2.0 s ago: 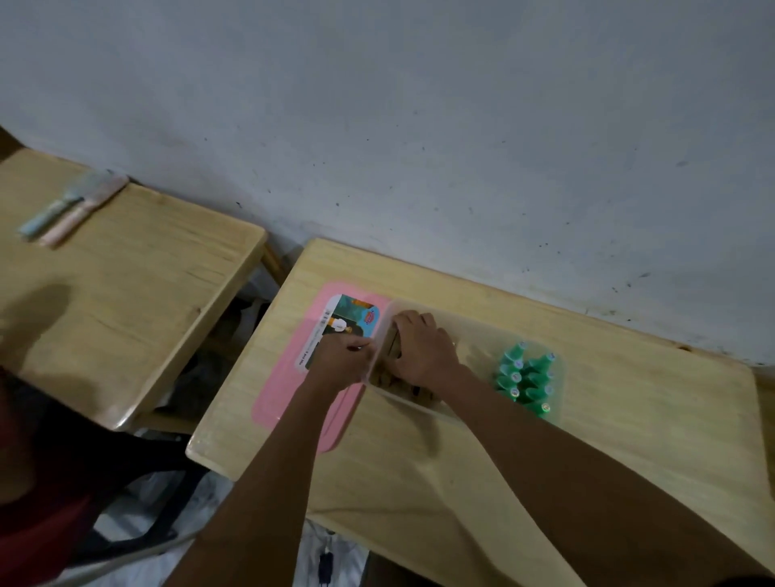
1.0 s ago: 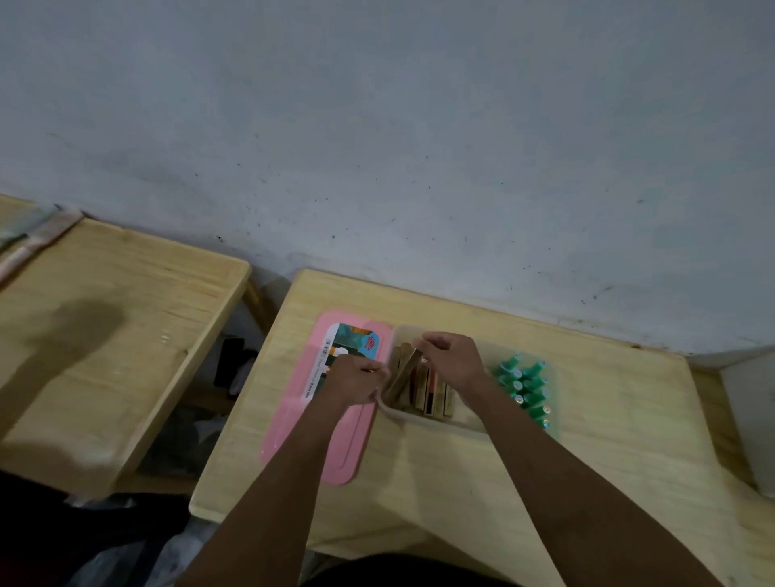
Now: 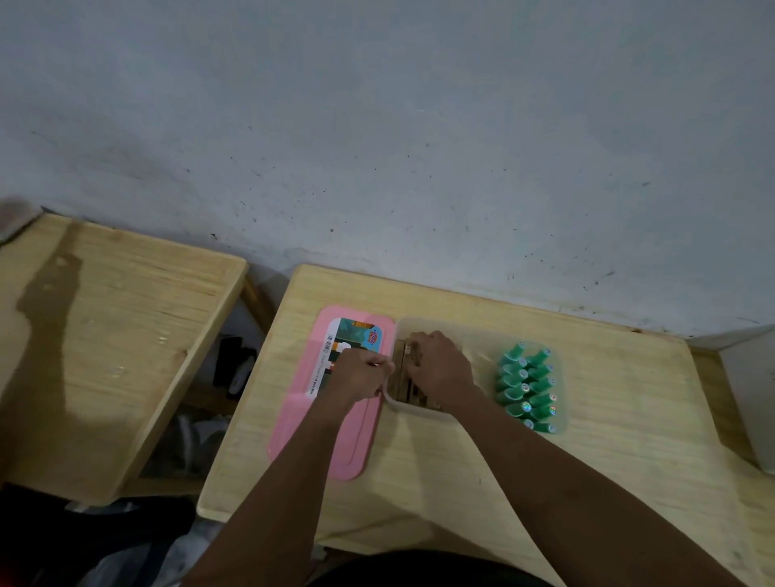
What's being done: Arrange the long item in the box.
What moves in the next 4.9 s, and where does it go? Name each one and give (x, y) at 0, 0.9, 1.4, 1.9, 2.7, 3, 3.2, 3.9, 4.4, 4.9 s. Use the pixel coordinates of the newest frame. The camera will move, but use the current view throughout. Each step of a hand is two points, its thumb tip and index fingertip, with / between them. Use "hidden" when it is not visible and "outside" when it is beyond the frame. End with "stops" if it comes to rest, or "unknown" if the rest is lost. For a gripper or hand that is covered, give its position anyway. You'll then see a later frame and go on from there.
long gold lipstick carton: hidden hidden (407, 368) (430, 366) (432, 373) (418, 367) (401, 364) (398, 371) stops
right hand: (411, 358)/(411, 345) (402, 343)/(403, 348) (407, 341)/(411, 337) (449, 341)/(445, 325) (428, 335)/(425, 343) (417, 325)/(411, 330) (410, 325)/(408, 331) (414, 350)/(411, 350) (404, 341)/(409, 345) (435, 341)/(436, 326)

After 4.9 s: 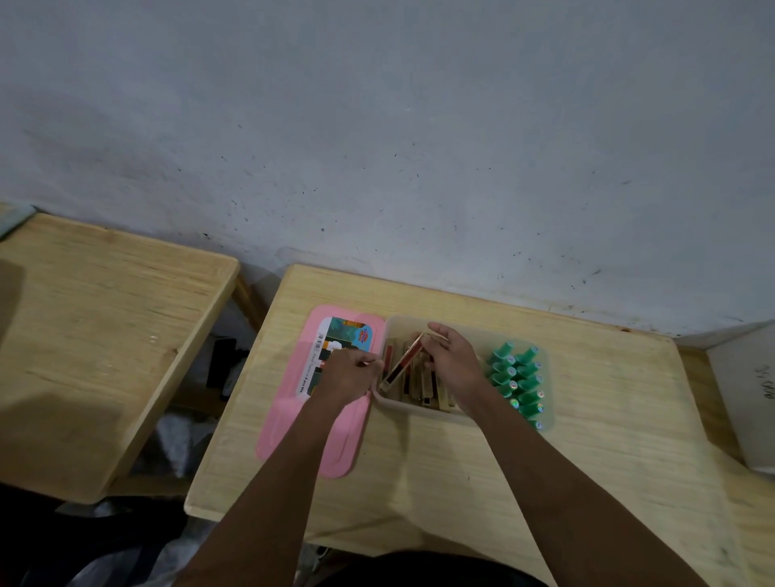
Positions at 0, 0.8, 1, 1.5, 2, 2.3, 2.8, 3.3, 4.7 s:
long gold lipstick carton: hidden hidden (415, 372) (422, 357) (420, 367) (416, 366) (406, 368) stops
right hand: (424, 338)/(426, 325) (398, 347)/(397, 335) (418, 337)/(416, 329) (425, 366)/(430, 362) (432, 374)/(431, 384) (418, 364)/(426, 379) (400, 370)/(406, 368) (423, 350)/(416, 345) (421, 349)/(414, 345)

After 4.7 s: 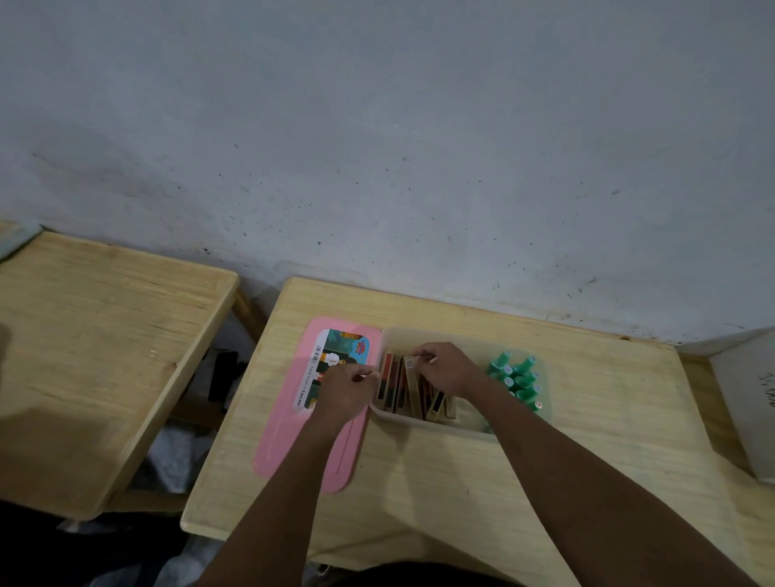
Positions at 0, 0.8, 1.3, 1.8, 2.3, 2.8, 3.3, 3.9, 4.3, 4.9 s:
long gold lipstick carton: (414, 387) (428, 376) (423, 378) (414, 382) (423, 390) (420, 382) (423, 388) (438, 387) (416, 385) (410, 385)
right hand: (417, 360)/(410, 356) (428, 346)/(412, 354) (416, 347)/(410, 363) (403, 364)/(399, 373) (434, 374)/(432, 382) (415, 374)/(430, 377) (406, 370)/(402, 381) (428, 397)/(441, 399) (412, 393)/(420, 395) (437, 371)/(442, 381)

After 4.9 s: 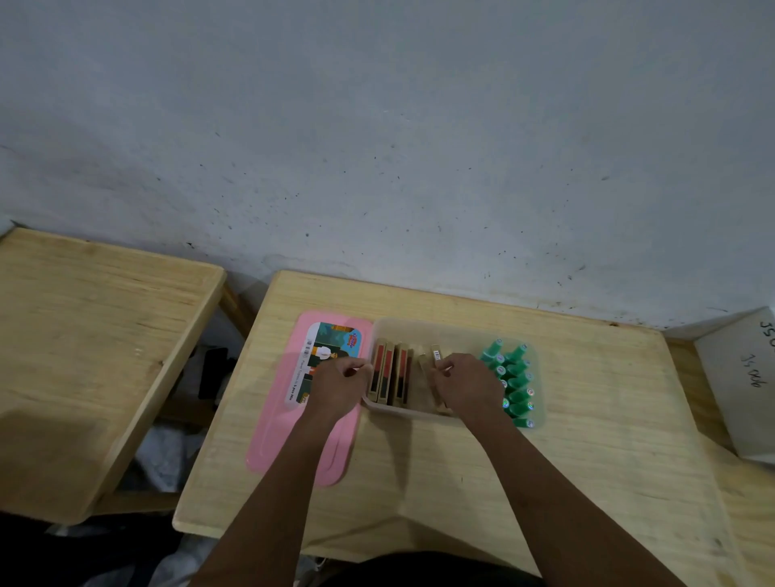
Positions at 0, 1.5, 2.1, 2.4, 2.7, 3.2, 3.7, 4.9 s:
long gold lipstick carton: (440, 376) (418, 376) (424, 376) (436, 368) (436, 368) (416, 379) (414, 379) (409, 386)
right hand: (430, 362)/(435, 371) (401, 376)/(413, 366) (422, 364)/(417, 361) (435, 381)/(443, 371) (435, 378)/(435, 381) (416, 382)/(422, 401) (406, 357)/(409, 335) (386, 346)/(386, 332)

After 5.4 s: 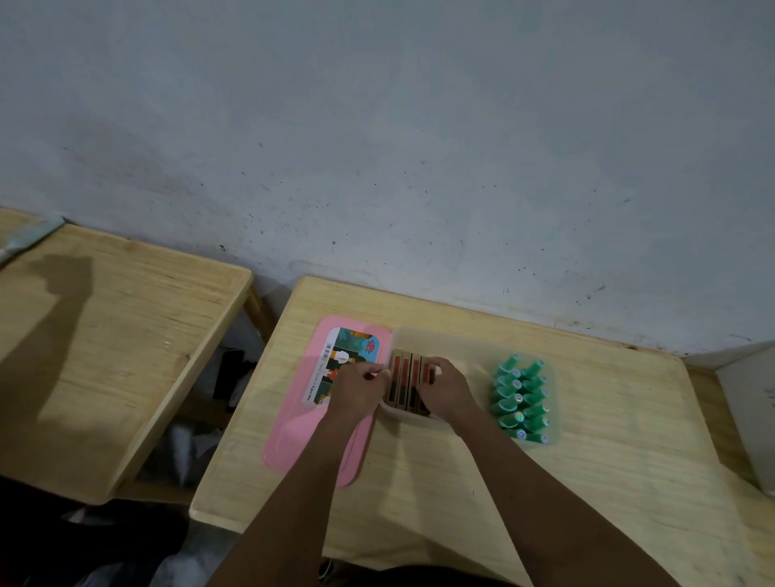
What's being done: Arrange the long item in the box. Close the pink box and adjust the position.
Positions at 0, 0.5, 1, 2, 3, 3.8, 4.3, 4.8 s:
pink lid with picture label: (328, 399) (328, 399) (337, 406) (490, 375) (469, 384) stops
left hand: (386, 369)/(381, 362) (385, 367)/(377, 363) (322, 397)/(290, 398) (394, 328)/(391, 325) (401, 358)/(394, 365) (432, 371)/(428, 333) (431, 361)/(424, 335) (395, 350)/(395, 372)
right hand: (419, 380)/(420, 368) (429, 397)/(429, 397) (421, 426)/(421, 423) (568, 361)/(571, 358) (529, 358)/(543, 365) (513, 364)/(520, 348) (515, 364)/(521, 344) (556, 390)/(547, 371)

